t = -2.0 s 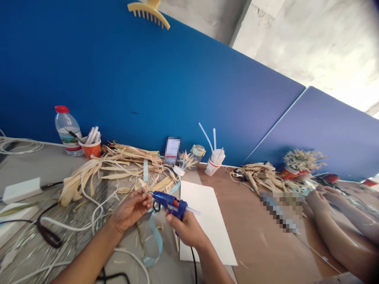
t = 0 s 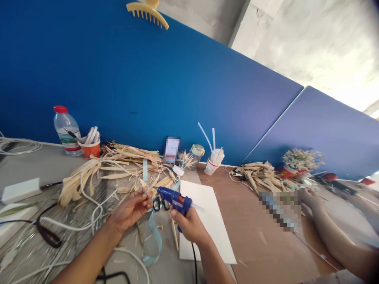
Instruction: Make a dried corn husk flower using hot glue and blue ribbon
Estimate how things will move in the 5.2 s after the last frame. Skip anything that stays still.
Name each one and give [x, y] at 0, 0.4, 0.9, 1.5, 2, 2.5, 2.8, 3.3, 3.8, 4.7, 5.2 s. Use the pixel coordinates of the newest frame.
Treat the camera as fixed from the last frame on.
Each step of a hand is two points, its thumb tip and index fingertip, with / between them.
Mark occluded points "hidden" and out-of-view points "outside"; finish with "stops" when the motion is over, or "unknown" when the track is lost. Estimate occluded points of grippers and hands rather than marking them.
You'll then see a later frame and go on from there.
blue hot glue gun: [175, 200] [170, 204] [177, 200] [194, 212] [200, 214] stops
small corn husk flower: [146, 189] [145, 189] [144, 188] [143, 189] [147, 192] [152, 195] [153, 195] [157, 195] [157, 194] [161, 194] [160, 195]
left hand: [148, 195]/[146, 195] [147, 195]/[144, 193] [147, 195]/[144, 194] [147, 196]/[144, 194] [149, 199]/[146, 197] [153, 199]/[151, 195] [155, 198]/[153, 196] [158, 198]/[155, 196] [157, 195]/[155, 197] [159, 197]/[157, 197] [157, 197]/[159, 200]
right hand: [169, 212]/[170, 214] [168, 215]/[169, 218] [173, 209]/[173, 205] [196, 219]/[200, 218] [164, 198]/[162, 197] [155, 198]/[156, 199] [156, 198]/[156, 199] [157, 195]/[160, 197] [157, 194]/[159, 197] [167, 188]/[164, 196] [165, 191]/[164, 198]

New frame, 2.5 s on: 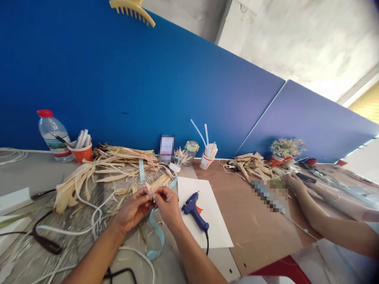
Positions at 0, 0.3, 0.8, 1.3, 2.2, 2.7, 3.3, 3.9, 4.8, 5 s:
small corn husk flower: [150, 193] [152, 193] [155, 192] [156, 191] [160, 191] [159, 192] [158, 193] [157, 192] [163, 199] [163, 199]
left hand: [152, 197]/[150, 193] [154, 196]/[152, 194] [157, 196]/[153, 194] [156, 192]/[154, 195] [158, 194]/[156, 194] [156, 195]/[158, 198] [155, 195]/[156, 197] [154, 194]/[155, 197] [164, 206]/[162, 211] [163, 205]/[161, 211]
right hand: [154, 196]/[155, 196] [155, 196]/[155, 197] [156, 193]/[159, 194] [155, 191]/[158, 194] [165, 185]/[163, 192] [163, 188]/[163, 195] [164, 188]/[165, 195] [163, 188]/[164, 195] [165, 195]/[167, 201] [165, 194]/[167, 200]

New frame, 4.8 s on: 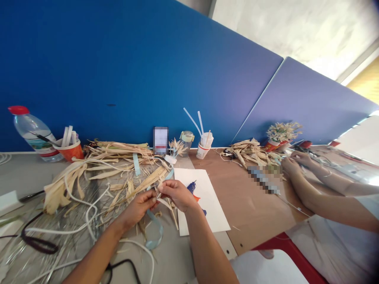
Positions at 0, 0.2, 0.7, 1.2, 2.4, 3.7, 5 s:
small corn husk flower: [158, 192] [158, 192] [158, 191] [147, 184] [154, 187] [138, 180] [143, 182]
left hand: [159, 198]/[158, 204] [158, 198]/[157, 204] [157, 195]/[156, 202] [151, 187]/[150, 190] [155, 189]/[155, 193] [140, 181]/[141, 182] [146, 185]/[147, 190]
right hand: [158, 188]/[162, 194] [159, 187]/[162, 192] [159, 186]/[162, 189] [168, 173]/[164, 178] [159, 186]/[154, 185] [164, 186]/[160, 184] [147, 184]/[147, 187]

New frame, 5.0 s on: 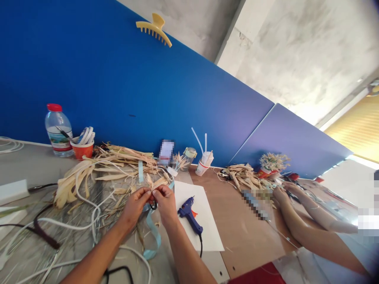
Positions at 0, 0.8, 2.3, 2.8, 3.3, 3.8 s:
wide dried corn husk: [159, 182] [159, 182] [159, 182] [158, 185] [157, 189] [183, 176]
left hand: [154, 192]/[153, 196] [157, 195]/[153, 202] [149, 188]/[145, 188] [149, 188]/[147, 189] stops
right hand: [154, 191]/[154, 193] [155, 194]/[157, 198] [172, 189]/[168, 184] [155, 197]/[150, 196] [157, 195]/[153, 195] [184, 180]/[184, 180]

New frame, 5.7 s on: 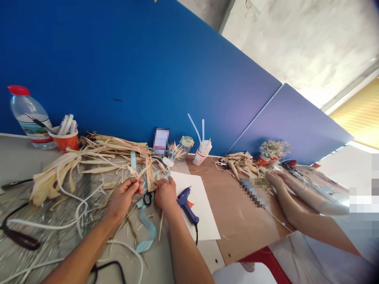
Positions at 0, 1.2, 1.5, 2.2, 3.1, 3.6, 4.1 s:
left hand: [141, 182]/[142, 182] [143, 182]/[141, 183] [144, 183]/[143, 185] [147, 186]/[145, 189] [148, 187]/[145, 189] [147, 188]/[146, 184] [144, 183]/[147, 185]
right hand: [159, 188]/[154, 185] [151, 183]/[149, 175] [150, 181]/[150, 178] [146, 187]/[146, 187] [158, 191]/[159, 185] [157, 189]/[160, 189] [169, 178]/[165, 181]

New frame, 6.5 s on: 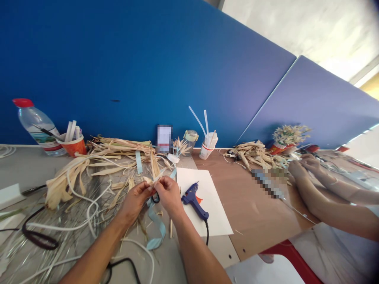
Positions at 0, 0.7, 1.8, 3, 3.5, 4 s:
small corn husk flower: [151, 183] [154, 183] [154, 185] [152, 187] [138, 184] [133, 182]
left hand: [155, 188]/[154, 191] [153, 186]/[151, 185] [155, 188]/[154, 189] [154, 187]/[153, 187] [147, 183]/[146, 183] [142, 183]/[141, 183]
right hand: [157, 183]/[156, 186] [160, 180]/[159, 186] [158, 181]/[157, 188] [160, 178]/[161, 186] [164, 176]/[163, 179] unknown

